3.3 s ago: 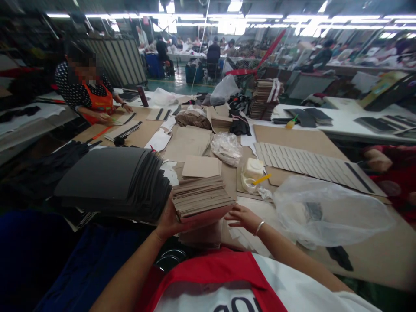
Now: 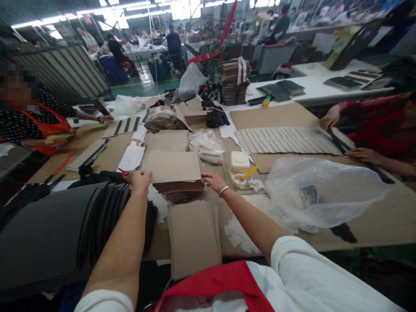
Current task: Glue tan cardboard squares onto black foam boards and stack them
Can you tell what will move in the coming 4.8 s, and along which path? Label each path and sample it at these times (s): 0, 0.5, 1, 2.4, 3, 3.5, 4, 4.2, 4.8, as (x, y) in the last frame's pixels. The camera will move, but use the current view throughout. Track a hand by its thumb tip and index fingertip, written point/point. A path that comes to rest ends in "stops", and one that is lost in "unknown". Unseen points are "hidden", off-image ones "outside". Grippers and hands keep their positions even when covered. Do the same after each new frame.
bunch of tan cardboard sheets: (174, 169) (157, 149) (175, 168) (176, 166) (170, 162) (169, 157) (145, 153) (162, 160) (180, 175)
right hand: (205, 181)/(200, 176) (209, 179)/(207, 176) (208, 188)/(207, 185) (208, 185)/(207, 182) (206, 172)/(204, 171) (200, 179)/(199, 176) (185, 164)/(179, 167) (188, 160)/(186, 161) (208, 179)/(210, 181)

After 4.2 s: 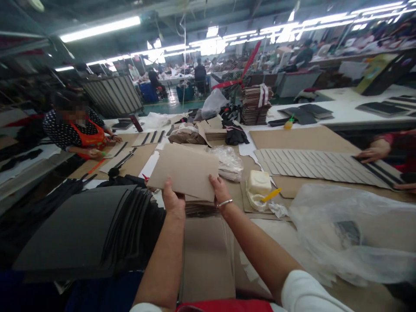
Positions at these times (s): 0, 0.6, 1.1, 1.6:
bunch of tan cardboard sheets: (185, 172) (199, 185) stops
left hand: (168, 177)/(169, 170) (176, 227)/(174, 228) (204, 242)/(200, 233) (202, 249)/(197, 237)
right hand: (209, 174)/(207, 175) (226, 196)/(228, 199) (220, 245)/(221, 244) (220, 255)/(225, 245)

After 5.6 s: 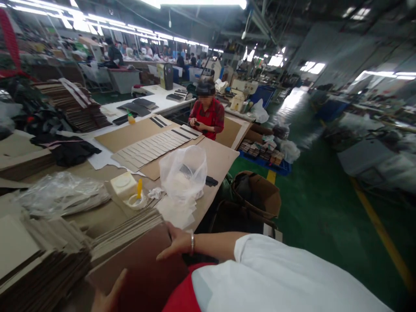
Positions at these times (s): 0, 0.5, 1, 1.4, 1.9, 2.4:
stack of tan cardboard squares: (136, 260) (221, 207) (212, 192) (208, 184) (202, 185) (200, 180)
large translucent white plastic bag: (184, 173) (184, 173) (184, 165) (175, 159) (185, 158) (174, 154)
right hand: (156, 271)/(149, 232) (232, 202)/(229, 202) unknown

